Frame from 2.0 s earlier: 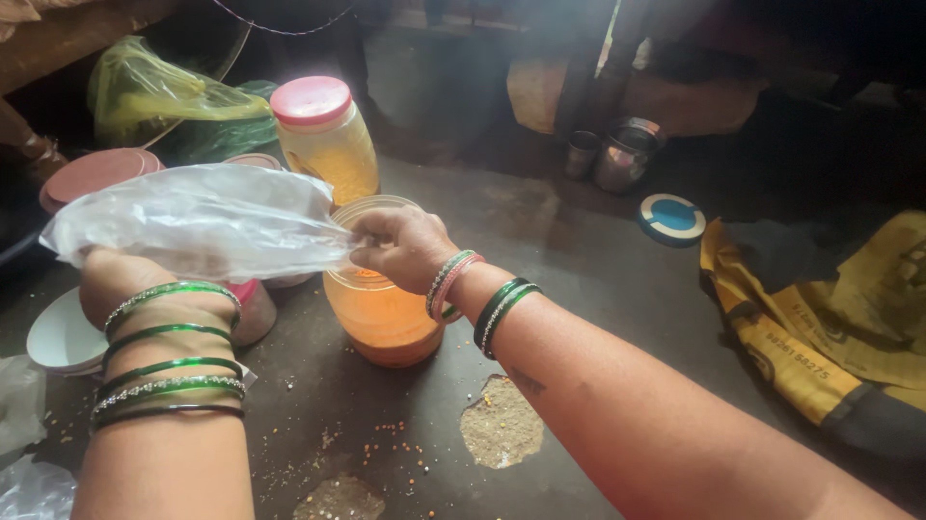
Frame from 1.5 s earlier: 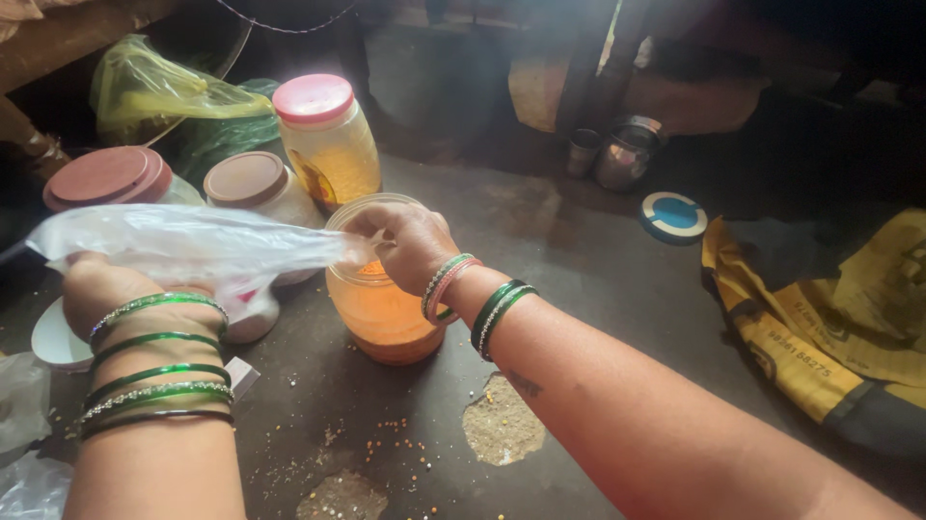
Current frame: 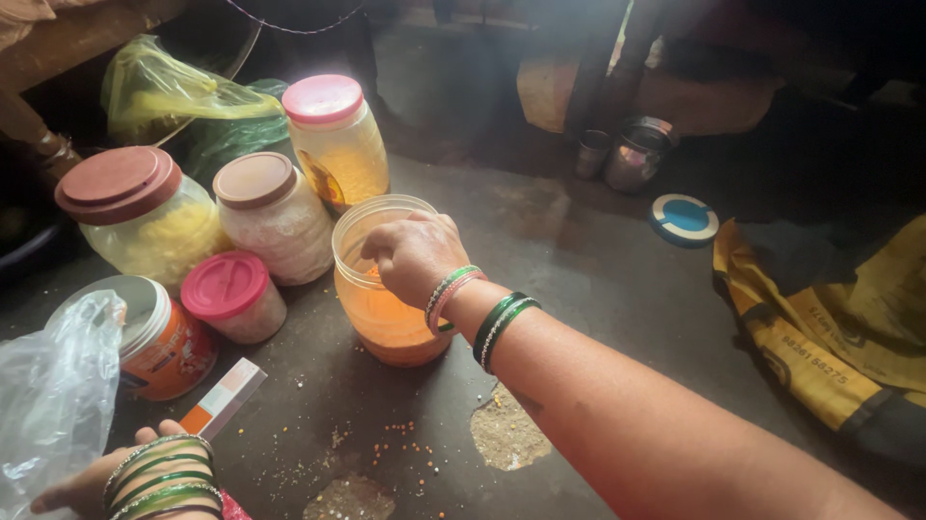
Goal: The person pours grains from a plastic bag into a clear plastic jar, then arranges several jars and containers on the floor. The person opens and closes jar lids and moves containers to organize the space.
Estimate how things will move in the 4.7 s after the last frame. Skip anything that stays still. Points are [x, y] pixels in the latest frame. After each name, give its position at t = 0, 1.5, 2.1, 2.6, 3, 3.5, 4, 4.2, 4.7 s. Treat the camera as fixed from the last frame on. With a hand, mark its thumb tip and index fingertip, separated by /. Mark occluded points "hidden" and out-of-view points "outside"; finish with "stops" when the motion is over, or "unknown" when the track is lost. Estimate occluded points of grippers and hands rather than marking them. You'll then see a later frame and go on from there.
large clear plastic bag: [55, 397] [1, 399] [1, 399] [1, 399] [1, 399] hidden hidden hidden hidden
open clear jar of orange lentils: [394, 289] [394, 289] [394, 289] [394, 289] [394, 289] [410, 238] [418, 231] [417, 228] [410, 240]
left hand: [13, 456]/[80, 428] [366, 248]/[335, 224] [361, 246]/[335, 223] [394, 246]/[346, 221] [378, 244]/[317, 226] [363, 230]/[349, 201] [354, 216]/[355, 202] stops
right hand: [382, 250]/[369, 258] [371, 248]/[379, 202] [371, 245]/[375, 210] [396, 255]/[379, 188] [409, 235]/[399, 184] [422, 217]/[432, 188] [434, 202]/[439, 186] [432, 201]/[445, 175] [422, 217]/[418, 177]

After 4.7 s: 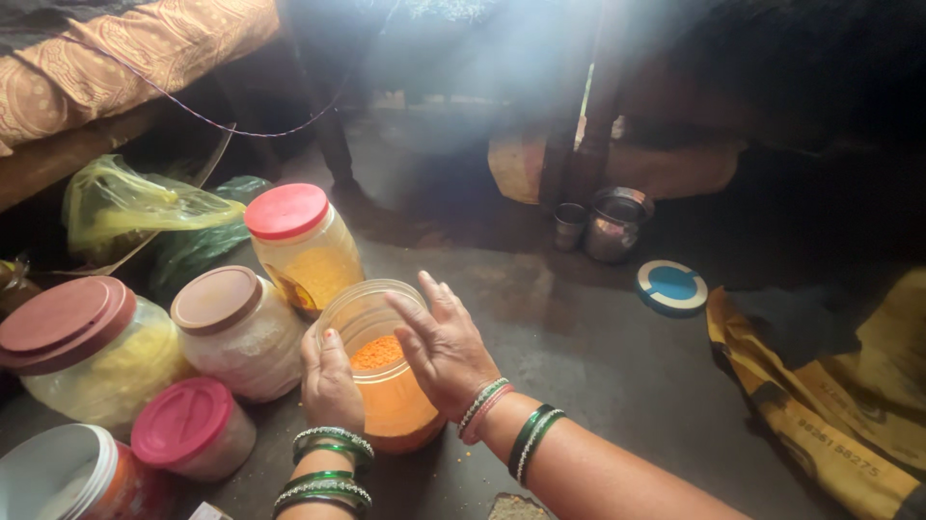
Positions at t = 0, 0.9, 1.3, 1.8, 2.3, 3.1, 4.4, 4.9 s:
open clear jar of orange lentils: [382, 368] [421, 320] [421, 325] [422, 331] [422, 333] [419, 333] [423, 323] [423, 326]
left hand: [325, 330]/[327, 314] [380, 286]/[356, 288] [386, 298]/[355, 297] [387, 308]/[359, 303] [387, 303]/[358, 303] [386, 299]/[358, 300] stops
right hand: [395, 333]/[389, 290] [423, 336]/[442, 318] [428, 343]/[441, 323] [430, 349]/[444, 329] [429, 351]/[444, 328] [415, 343]/[434, 319] stops

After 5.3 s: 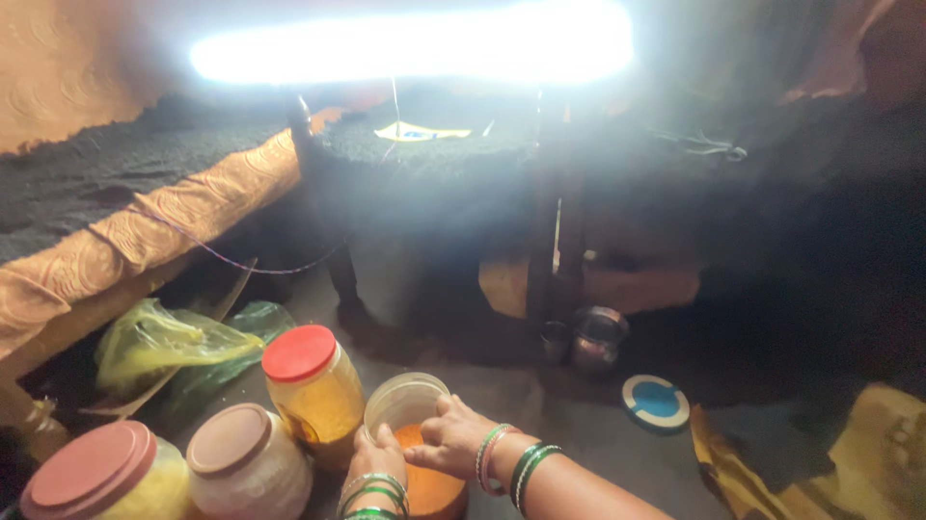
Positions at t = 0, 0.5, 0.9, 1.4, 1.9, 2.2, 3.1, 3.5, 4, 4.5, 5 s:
left hand: [383, 426]/[361, 428] [383, 432]/[358, 434] [389, 432]/[358, 437] [389, 429]/[354, 436] [388, 438]/[358, 437] [385, 443]/[352, 434] outside outside outside outside outside
right hand: [409, 458]/[427, 450] [411, 450]/[421, 451] [429, 467]/[413, 465] [413, 446]/[426, 448] [416, 450]/[426, 454] [414, 444]/[426, 447] [427, 426]/[434, 434] [431, 414]/[434, 413] [430, 418]/[434, 417] [442, 416]/[446, 416] [441, 416]/[442, 414]

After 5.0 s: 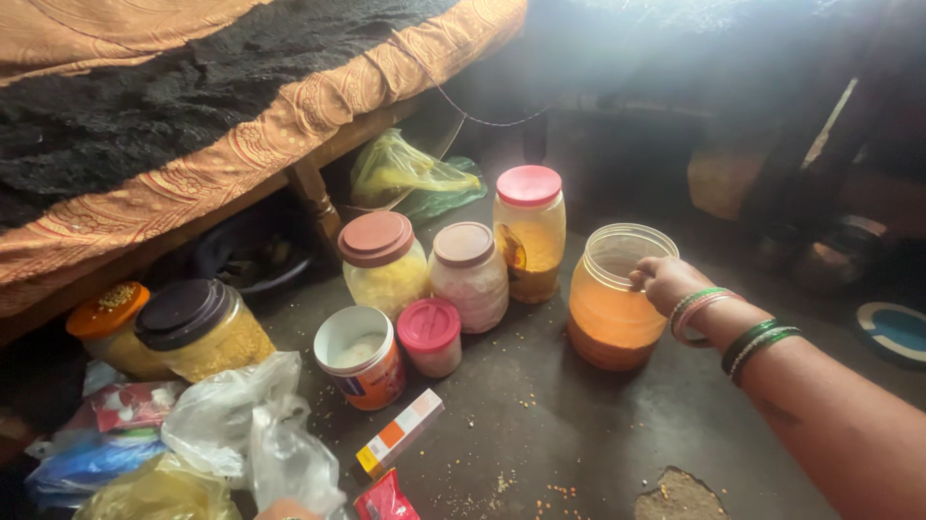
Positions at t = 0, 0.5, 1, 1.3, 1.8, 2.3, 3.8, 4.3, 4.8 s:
small crumpled clear plastic bag: [294, 462] [343, 468] [360, 473] [379, 466] hidden hidden hidden hidden hidden
open clear jar of orange lentils: [619, 298] [621, 298] [613, 297] [613, 297] [618, 296] [691, 291] [701, 283] stops
jar with pale brown lid and white contents: [469, 277] [469, 277] [469, 277] [469, 277] [469, 277] [469, 277] [476, 273] [487, 278] [532, 302]
left hand: [342, 498]/[306, 480] [330, 473]/[310, 476] [320, 446]/[306, 447] [309, 426]/[279, 411] [453, 335]/[430, 300] [508, 286]/[475, 234] [495, 260]/[442, 237] [498, 275]/[448, 243] [540, 307]/[496, 261]
right hand: [637, 275]/[634, 276] [635, 276]/[635, 277] [598, 296]/[609, 264] [605, 300]/[616, 246] [612, 293]/[619, 300] [675, 279]/[678, 284] [668, 270]/[691, 282] stops

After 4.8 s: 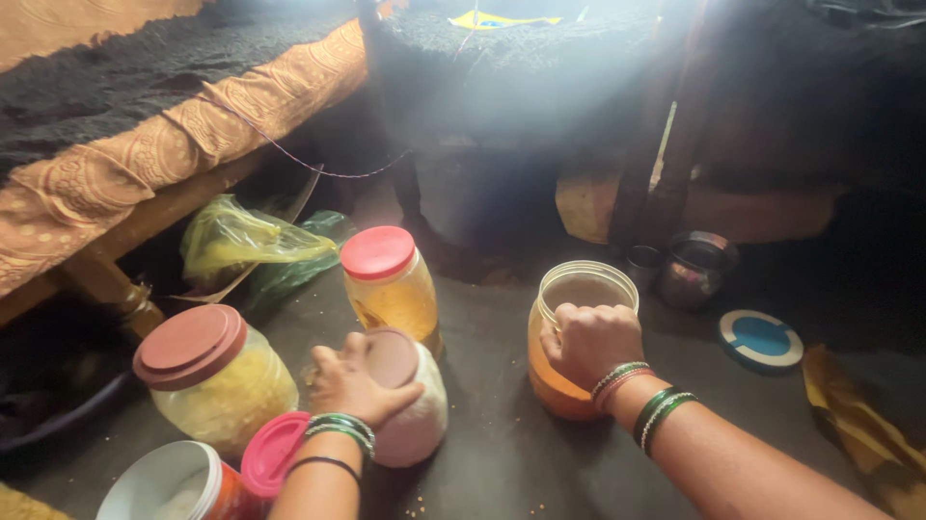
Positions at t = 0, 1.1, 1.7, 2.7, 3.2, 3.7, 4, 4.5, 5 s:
open clear jar of orange lentils: [580, 341] [591, 323] [596, 323] [593, 318] [589, 314] [595, 311] [597, 310] [596, 320] [602, 324]
jar with pale brown lid and white contents: [398, 397] [503, 354] [515, 367] stops
tall pink-lidded jar of yellow grains: [392, 292] [392, 292] [392, 292] [441, 279] [476, 263] [512, 259] stops
left hand: [419, 390]/[362, 341] [531, 349]/[479, 305] [427, 284]/[370, 243] [462, 255]/[423, 239] [496, 255]/[463, 230] [533, 250]/[493, 218] [469, 262]/[430, 221] [356, 354]/[308, 300] [318, 390]/[252, 333]
right hand: [546, 325]/[569, 334] [549, 304]/[567, 310] [555, 304]/[576, 314] [549, 300]/[570, 312] [555, 301]/[573, 311] [564, 300]/[584, 309] [563, 297]/[584, 307] [562, 300]/[583, 314] [574, 279]/[590, 304]

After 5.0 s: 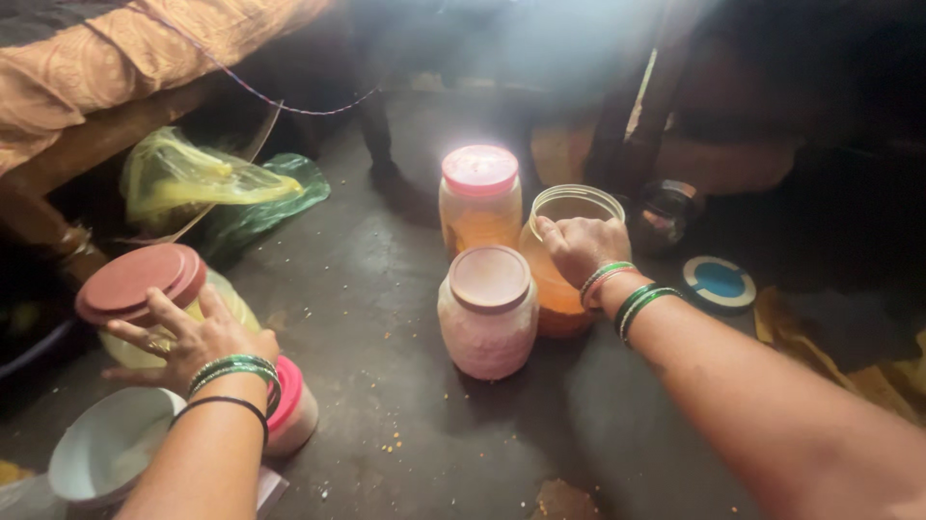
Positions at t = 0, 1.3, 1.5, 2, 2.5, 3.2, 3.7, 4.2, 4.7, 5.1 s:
small container with bright pink lid: [288, 404] [378, 322] [405, 300] [414, 294] [424, 290] stops
open white tub with orange label: [116, 448] [116, 448] [116, 448] [116, 448] [116, 448] [201, 416] [332, 371] [397, 353] [402, 351] [405, 360]
left hand: [275, 337]/[197, 275] [382, 291]/[335, 294] [398, 280]/[357, 283] [409, 275]/[367, 275] [244, 382]/[169, 362] [259, 406]/[251, 407] [379, 366]/[366, 377] [438, 349]/[431, 358] [435, 310]/[415, 320] [286, 283]/[220, 252]
right hand: [542, 220]/[556, 247] [528, 235]/[553, 254] [525, 234]/[550, 251] [525, 238]/[550, 257] [529, 241]/[553, 254] [531, 242]/[555, 255] [532, 244]/[557, 256] [533, 244]/[558, 256] stops

